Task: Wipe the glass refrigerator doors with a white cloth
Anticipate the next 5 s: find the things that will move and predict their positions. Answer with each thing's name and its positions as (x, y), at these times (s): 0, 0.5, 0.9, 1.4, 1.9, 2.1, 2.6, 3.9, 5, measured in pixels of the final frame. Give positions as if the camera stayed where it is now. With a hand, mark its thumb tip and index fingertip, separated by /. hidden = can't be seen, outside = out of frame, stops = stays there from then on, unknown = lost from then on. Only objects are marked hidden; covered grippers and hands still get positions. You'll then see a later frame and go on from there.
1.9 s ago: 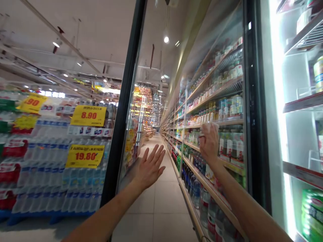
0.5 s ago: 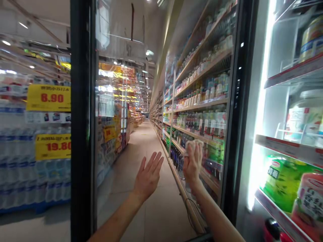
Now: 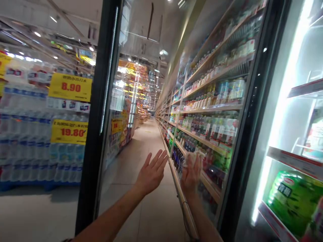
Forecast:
white cloth: (194, 161) (172, 177) (191, 176) (164, 177) (124, 190) (125, 179) (144, 168) (181, 172) (201, 193)
left hand: (163, 168)/(169, 158) (159, 173)/(166, 162) (146, 181)/(157, 170) (126, 184)/(133, 171) (102, 199)/(110, 181) (91, 214)/(102, 193) (105, 212)/(113, 192) (142, 196)/(148, 181) (157, 189)/(168, 177)
right hand: (187, 168)/(191, 158) (172, 184)/(173, 174) (185, 182)/(189, 172) (162, 186)/(159, 176) (125, 198)/(114, 194) (117, 198)/(108, 192) (135, 186)/(129, 178) (175, 185)/(175, 174) (195, 196)/(199, 185)

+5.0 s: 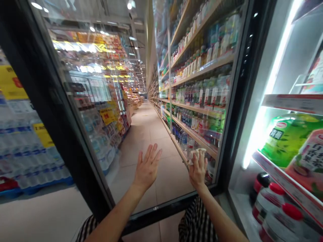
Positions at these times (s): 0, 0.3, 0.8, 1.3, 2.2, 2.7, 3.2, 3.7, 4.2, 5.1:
white cloth: (198, 155) (207, 139) (216, 139) (219, 133) (175, 132) (167, 127) (165, 119) (148, 114) (112, 106) (184, 79)
left hand: (154, 162)/(162, 150) (156, 162)/(163, 150) (158, 161)/(162, 151) (157, 161)/(161, 149) (139, 151)/(139, 137) (129, 150)/(125, 135) (115, 149)/(105, 132) (105, 149)/(93, 132) (75, 145)/(48, 125) (105, 121)/(91, 98)
right hand: (192, 159)/(195, 149) (200, 149)/(204, 139) (209, 146)/(215, 137) (217, 136)/(223, 126) (177, 138)/(173, 128) (167, 136)/(161, 125) (161, 129)/(155, 117) (144, 126)/(136, 112) (109, 123)/(94, 110) (177, 94)/(179, 76)

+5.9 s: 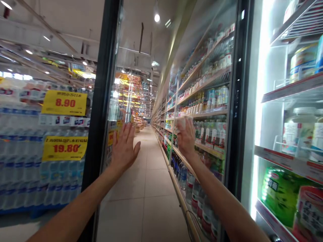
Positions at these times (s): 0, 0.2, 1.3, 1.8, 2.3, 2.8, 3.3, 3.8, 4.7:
white cloth: (184, 124) (187, 126) (160, 131) (166, 138) (182, 144) (189, 147) (197, 151) (204, 156) (201, 162)
left hand: (139, 142)/(135, 126) (133, 136)/(128, 120) (134, 136)/(131, 120) (134, 147)/(132, 131) (139, 161)/(139, 145) (140, 169)/(140, 152) (142, 177)/(146, 162) (150, 181)/(154, 167) (150, 189)/(156, 174)
right hand: (183, 134)/(181, 123) (187, 135)/(184, 125) (164, 137)/(155, 129) (166, 147)/(160, 137) (177, 155)/(174, 145) (179, 157)/(177, 147) (188, 161)/(189, 150) (195, 165)/(199, 155) (192, 171)/(194, 160)

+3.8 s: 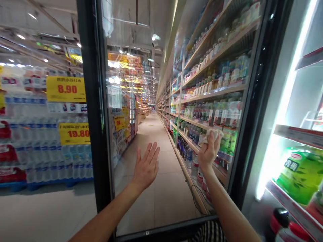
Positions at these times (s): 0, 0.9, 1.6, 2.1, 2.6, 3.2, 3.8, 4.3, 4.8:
white cloth: (214, 136) (211, 142) (178, 154) (169, 151) (165, 147) (167, 134) (141, 164) (152, 137) (176, 96)
left hand: (157, 161)/(160, 148) (158, 167)/(162, 154) (147, 169)/(148, 154) (137, 165)/(134, 151) (135, 170)/(134, 155) (137, 168)/(135, 153) (129, 165)/(125, 150) (131, 157)/(128, 143) (135, 128)/(130, 111)
right hand: (204, 145)/(209, 135) (200, 151)/(204, 140) (180, 161)/(174, 153) (168, 159)/(160, 153) (165, 158)/(157, 152) (163, 148)/(156, 140) (145, 166)/(135, 162) (154, 144)/(145, 139) (173, 109)/(168, 96)

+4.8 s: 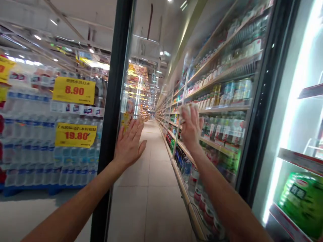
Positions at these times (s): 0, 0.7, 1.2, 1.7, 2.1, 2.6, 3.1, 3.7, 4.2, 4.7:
white cloth: (188, 112) (184, 115) (194, 100) (170, 89) (159, 63) (154, 23) outside (179, 3) (224, 20) (233, 7)
left hand: (144, 139)/(143, 122) (149, 130)/(145, 115) (151, 120)/(147, 106) (154, 102)/(154, 87) (147, 71)/(149, 54) (147, 34)/(148, 19) outside (160, 10)/outside (177, 4)/outside outside
right hand: (184, 124)/(180, 111) (181, 124)/(181, 113) (190, 108)/(189, 99) (170, 95)/(165, 89) (160, 65)/(155, 61) (155, 33)/(148, 23) (160, 3)/outside (183, 11)/outside (226, 28)/(226, 18) (229, 19)/(231, 4)

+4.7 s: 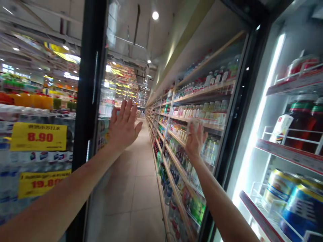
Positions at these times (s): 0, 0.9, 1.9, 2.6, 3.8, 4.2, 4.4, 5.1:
white cloth: (195, 126) (165, 114) (152, 84) (146, 126) (163, 128) (167, 134) (136, 94) (120, 101)
left hand: (142, 122)/(138, 104) (166, 123)/(166, 107) (162, 104)/(165, 93) (138, 140)/(148, 133) (151, 133)/(162, 127) (156, 138)/(166, 132) (140, 112)/(143, 98) (131, 128)/(137, 114)
right hand: (192, 135)/(193, 124) (161, 127)/(169, 111) (178, 129)/(185, 117) (175, 134)/(182, 122) (174, 137)/(182, 125) (172, 139)/(181, 127) stops

